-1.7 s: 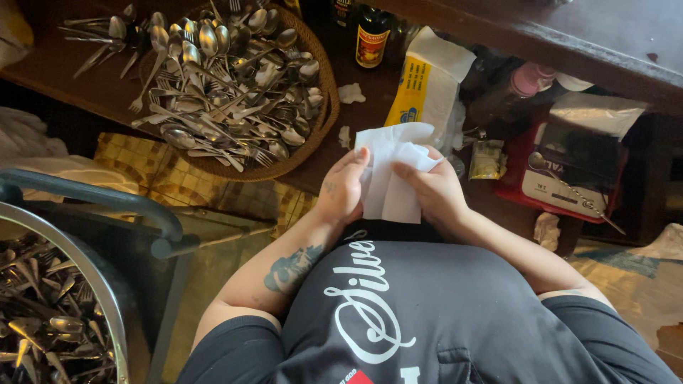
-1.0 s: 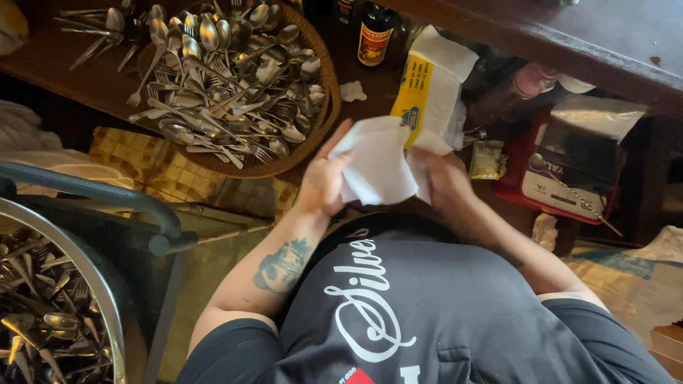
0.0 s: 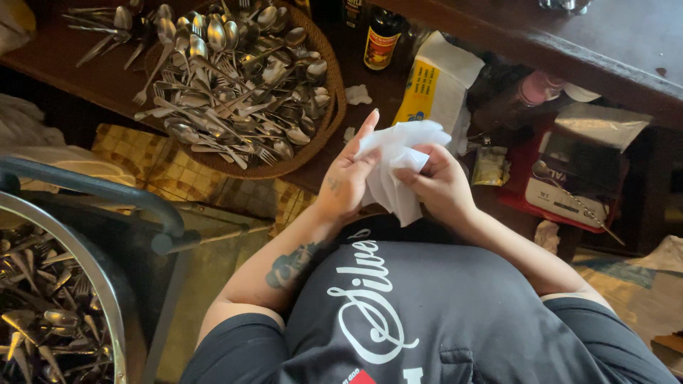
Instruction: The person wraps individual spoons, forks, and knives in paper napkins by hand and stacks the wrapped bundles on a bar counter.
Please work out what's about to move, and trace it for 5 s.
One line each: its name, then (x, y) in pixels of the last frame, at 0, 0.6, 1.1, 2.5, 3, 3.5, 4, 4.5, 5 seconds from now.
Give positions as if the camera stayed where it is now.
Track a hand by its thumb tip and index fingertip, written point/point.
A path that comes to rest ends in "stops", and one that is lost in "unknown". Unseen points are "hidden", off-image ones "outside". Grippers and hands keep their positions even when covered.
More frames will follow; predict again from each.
white paper napkin: (399, 166) (366, 175) (317, 174) (165, 231) (169, 238) (161, 220) (235, 157) (318, 118) (351, 126)
metal spoon and fork pair: hidden hidden hidden (280, 48) (247, 41) (281, 33) (345, 130) (386, 167) (383, 183)
left hand: (379, 152)/(377, 117) (350, 169)/(339, 133) (309, 174)/(295, 143) (147, 242)/(150, 213) (156, 254)/(167, 233) (155, 234)/(161, 210) (214, 165)/(225, 140) (295, 102)/(292, 70) (325, 112)/(339, 80)
right hand: (398, 172)/(403, 159) (365, 175)/(370, 163) (321, 172)/(330, 149) (279, 35)/(279, 41) (231, 62)/(243, 54) (266, 41)/(270, 41) (361, 65)/(368, 55) (389, 150)/(380, 133) (391, 195)/(383, 178)

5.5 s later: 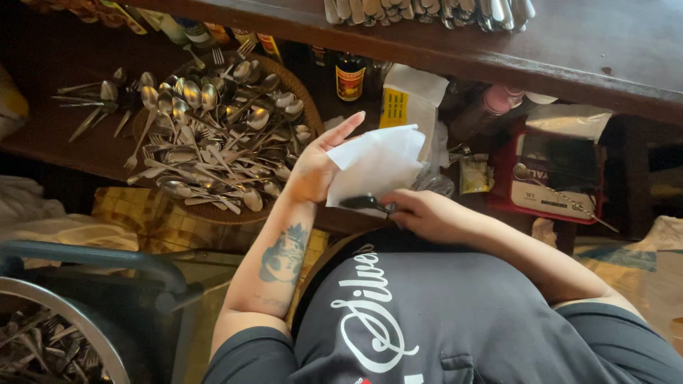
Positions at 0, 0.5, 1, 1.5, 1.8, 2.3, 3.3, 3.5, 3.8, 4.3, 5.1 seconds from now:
white paper napkin: (376, 164) (377, 168) (380, 175) (369, 168) (368, 174) (368, 169) (369, 196) (370, 193) (380, 194) (392, 178) (393, 176)
metal spoon and fork pair: (386, 207) (442, 149) (452, 138) (428, 152) (400, 195) (392, 196) (386, 196) (386, 195) (396, 196) stops
left hand: (352, 146)/(361, 116) (351, 151)/(360, 122) (350, 154)/(359, 127) (341, 158)/(352, 128) (350, 149)/(364, 128) (357, 143)/(372, 143) (369, 171)/(384, 114) (381, 162)/(386, 107) (385, 161)/(390, 99) (379, 159)/(397, 152) (392, 164)/(396, 168)
right hand: (394, 215)/(382, 199) (410, 172)/(429, 154) (418, 155)/(439, 138) (442, 157)/(423, 145) (400, 201)/(380, 198) (390, 199)/(371, 193) (412, 191)/(380, 169) (409, 207)/(385, 179) (398, 156)/(407, 147) (405, 148)/(416, 143) (394, 169)/(400, 147)

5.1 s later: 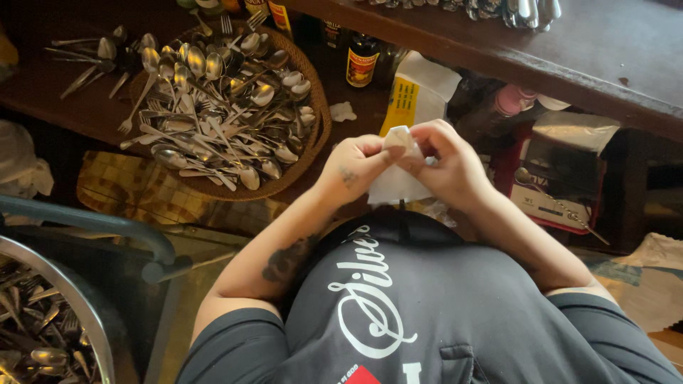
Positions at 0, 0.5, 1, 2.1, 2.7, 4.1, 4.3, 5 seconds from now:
white paper napkin: (398, 169) (366, 135) (386, 161) (363, 140) (369, 139) (370, 155) (369, 154) (368, 149)
metal spoon and fork pair: (402, 187) (385, 157) (400, 184) (394, 155) (396, 156) (393, 178) (393, 173) (395, 170)
left hand: (398, 156)/(402, 160) (347, 121)/(360, 124) (379, 149)/(391, 151) (353, 128)/(367, 120) (364, 136)/(364, 112) (378, 158)/(386, 159) (381, 161)/(386, 161) (385, 158)/(389, 161)
right hand: (400, 161)/(408, 140) (396, 169)/(392, 179) (393, 151)/(393, 145) (403, 172)/(401, 182) (411, 163)/(408, 180) (414, 186)/(416, 204) (407, 190)/(412, 190) (409, 186)/(411, 193)

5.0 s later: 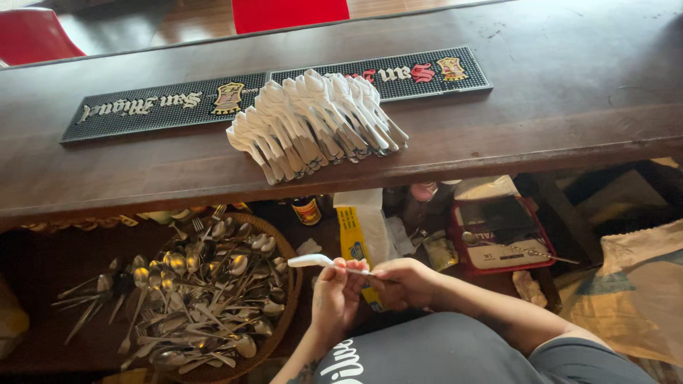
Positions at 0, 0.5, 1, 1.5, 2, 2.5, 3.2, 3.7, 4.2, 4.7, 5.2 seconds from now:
white paper napkin: (321, 262) (324, 245) (299, 191) (271, 97) hidden hidden hidden hidden hidden hidden hidden
metal spoon and fork pair: (350, 270) (352, 257) (330, 205) (284, 123) hidden hidden hidden hidden hidden hidden hidden
left hand: (338, 264)/(342, 265) (343, 252)/(346, 253) (333, 206)/(332, 204) (306, 117)/(259, 88) (343, 195)/(351, 192) outside unknown
right hand: (368, 278)/(374, 282) (371, 260)/(381, 276) (379, 219)/(388, 197) (388, 184)/(400, 151) (391, 185)/(402, 151) (394, 186)/(406, 153) (394, 183)/(410, 156) (399, 183)/(414, 160) (394, 188)/(411, 162) (388, 186)/(403, 161) (391, 180)/(398, 159)

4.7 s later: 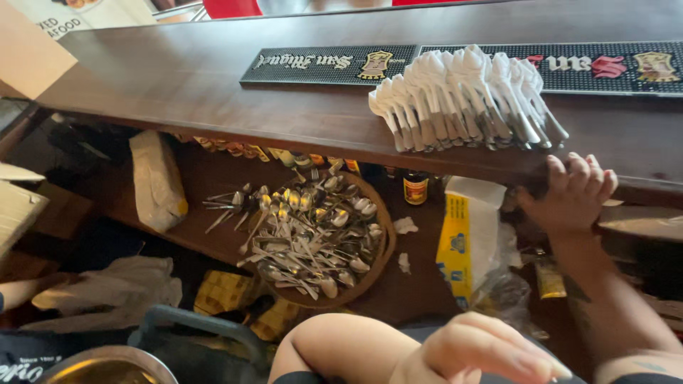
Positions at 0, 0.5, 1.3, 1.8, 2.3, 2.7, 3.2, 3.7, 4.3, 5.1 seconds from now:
white paper napkin: hidden hidden hidden (459, 181) (459, 181) (459, 181) (455, 196) (460, 193) (463, 190) (466, 190)
left hand: outside/(529, 379) (505, 337)/(598, 265) outside/(541, 350) (372, 273)/(373, 260) (364, 283)/(358, 262) (374, 280)/(367, 257) (375, 265)/(369, 243) (364, 262)/(359, 239) (364, 264)/(364, 246) (380, 260)/(383, 242)
right hand: (522, 187)/(554, 164) (529, 182)/(548, 160) (540, 185)/(559, 167) (487, 202)/(490, 200) (468, 196)/(463, 185) (472, 193)/(465, 184) (461, 213)/(461, 204) (470, 203)/(474, 197) (481, 200)/(477, 196) (473, 203)/(475, 198)

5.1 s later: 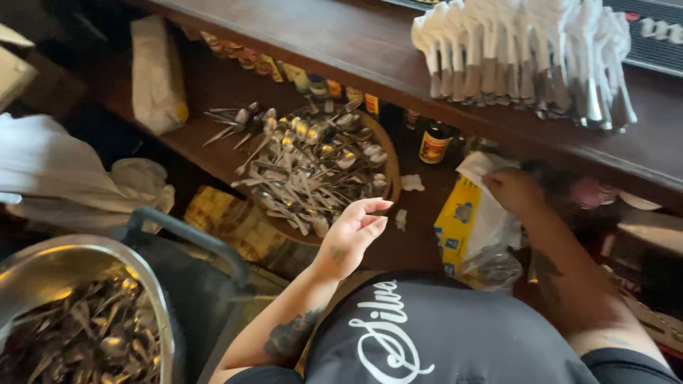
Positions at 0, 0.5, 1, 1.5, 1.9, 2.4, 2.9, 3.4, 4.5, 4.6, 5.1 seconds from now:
white paper napkin: (480, 170) (481, 162) (456, 197) (450, 204) (448, 205) (450, 204) (414, 208) (378, 218) (407, 213) (413, 209) (420, 204)
left hand: (381, 223)/(388, 205) (405, 225)/(409, 205) (441, 209)/(446, 177) (440, 203)/(421, 159) (433, 199)/(409, 150) (429, 204)/(405, 158) (388, 210)/(372, 179) (354, 222)/(343, 197) (387, 205)/(397, 205) (385, 196)/(397, 200) (399, 192)/(415, 175)
right hand: (485, 184)/(487, 180) (495, 175)/(496, 168) (468, 201)/(468, 196) (454, 202)/(475, 175) (454, 200)/(467, 167) (447, 208)/(456, 179) (425, 202)/(421, 198) (386, 209)/(382, 207) (415, 207)/(412, 189) (428, 204)/(424, 189) (427, 208)/(428, 194)

